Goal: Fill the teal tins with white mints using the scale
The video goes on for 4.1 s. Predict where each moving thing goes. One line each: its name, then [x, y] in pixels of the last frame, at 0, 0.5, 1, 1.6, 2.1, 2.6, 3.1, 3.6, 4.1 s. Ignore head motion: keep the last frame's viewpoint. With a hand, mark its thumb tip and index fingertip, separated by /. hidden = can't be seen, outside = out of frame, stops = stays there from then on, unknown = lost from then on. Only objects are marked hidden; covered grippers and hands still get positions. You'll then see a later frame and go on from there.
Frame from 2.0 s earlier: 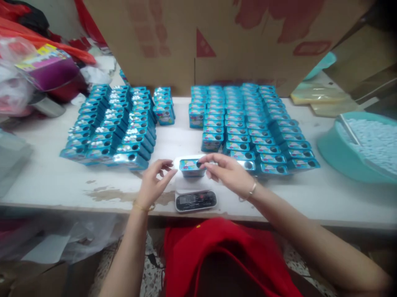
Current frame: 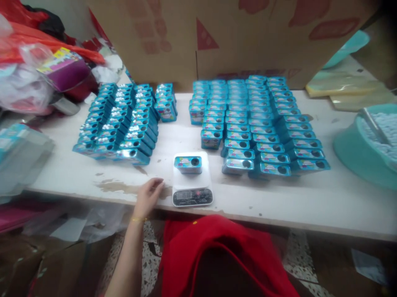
teal tin: [188, 164] [188, 164] [188, 164] [188, 164] [188, 164] [190, 163] [192, 116] stops
teal tin: [165, 111] [165, 111] [165, 111] [165, 111] [165, 111] [165, 111] [165, 111] [167, 114] [194, 166]
left hand: [163, 184]/[163, 183] [162, 185]/[162, 185] [162, 186]/[162, 186] [162, 186]/[162, 186] [161, 185]/[161, 185] [189, 173]/[189, 155] [190, 120]/[191, 112] [169, 115]/[168, 115] [196, 167]/[193, 164]

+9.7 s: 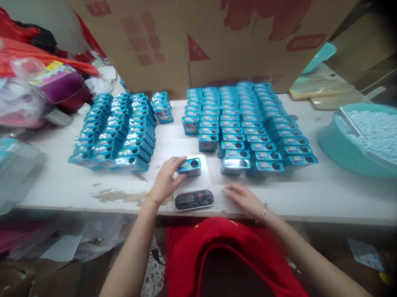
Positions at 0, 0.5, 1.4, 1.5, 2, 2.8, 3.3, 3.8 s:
teal tin: [189, 167] [187, 167] [187, 167] [187, 167] [176, 135] [189, 129] stops
teal tin: [163, 113] [163, 113] [163, 113] [163, 113] [163, 113] [165, 119] [195, 167] [187, 168]
left hand: [188, 176]/[185, 158] [155, 163]/[155, 155] [178, 168]/[177, 159] [177, 169]/[176, 160] [180, 141]/[177, 134] [166, 120]/[164, 120] [199, 171]/[198, 162] [154, 183]/[153, 182]
right hand: [223, 190]/[224, 193] [231, 193]/[231, 193] [207, 170]/[213, 174] [195, 161]/[200, 164] [216, 183]/[219, 189] [227, 194]/[230, 201] [229, 197]/[231, 201] [229, 198]/[231, 201]

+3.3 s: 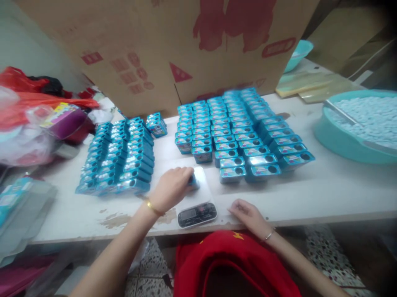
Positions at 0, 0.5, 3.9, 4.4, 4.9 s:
teal tin: [192, 181] [187, 182] [179, 154] hidden hidden
teal tin: [158, 128] [158, 128] [158, 128] [155, 125] [163, 159]
left hand: [194, 186]/[193, 177] [156, 202]/[155, 201] [176, 156]/[175, 149] [158, 127]/[157, 124] [163, 159]/[159, 161]

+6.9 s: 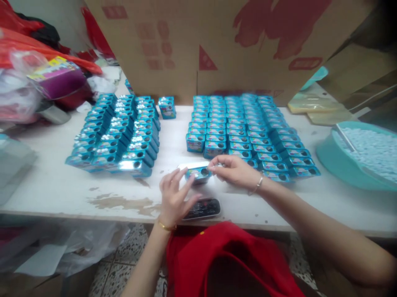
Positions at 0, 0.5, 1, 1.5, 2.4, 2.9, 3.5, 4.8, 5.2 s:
teal tin: [198, 175] [189, 151] [193, 147] stops
teal tin: [167, 110] [167, 110] [167, 110] [168, 116] [198, 176] stops
left hand: [198, 193]/[196, 177] [192, 157]/[193, 148] [181, 120]/[177, 111] [171, 112]/[169, 112] [190, 174]/[184, 172] [160, 193]/[151, 185] [158, 194]/[153, 188] [158, 193]/[155, 189] [187, 185]/[188, 174]
right hand: [209, 168]/[210, 170] [235, 188]/[235, 194] [232, 196]/[232, 206] unknown

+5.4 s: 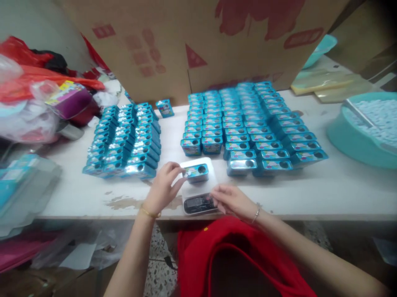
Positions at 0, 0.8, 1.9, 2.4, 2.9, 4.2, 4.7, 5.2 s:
teal tin: [195, 173] [202, 171] [171, 108] [181, 106] stops
teal tin: [164, 108] [164, 108] hidden [162, 107] [153, 108] [196, 171] stops
left hand: [186, 179]/[188, 173] [201, 169]/[201, 169] [174, 108]/[171, 101] [166, 103]/[166, 90] [156, 112]/[151, 105] [166, 183]/[165, 175] [180, 183]/[180, 172] [188, 174]/[189, 173]
right hand: [210, 191]/[214, 199] [213, 188]/[209, 199] [242, 188]/[238, 198] unknown

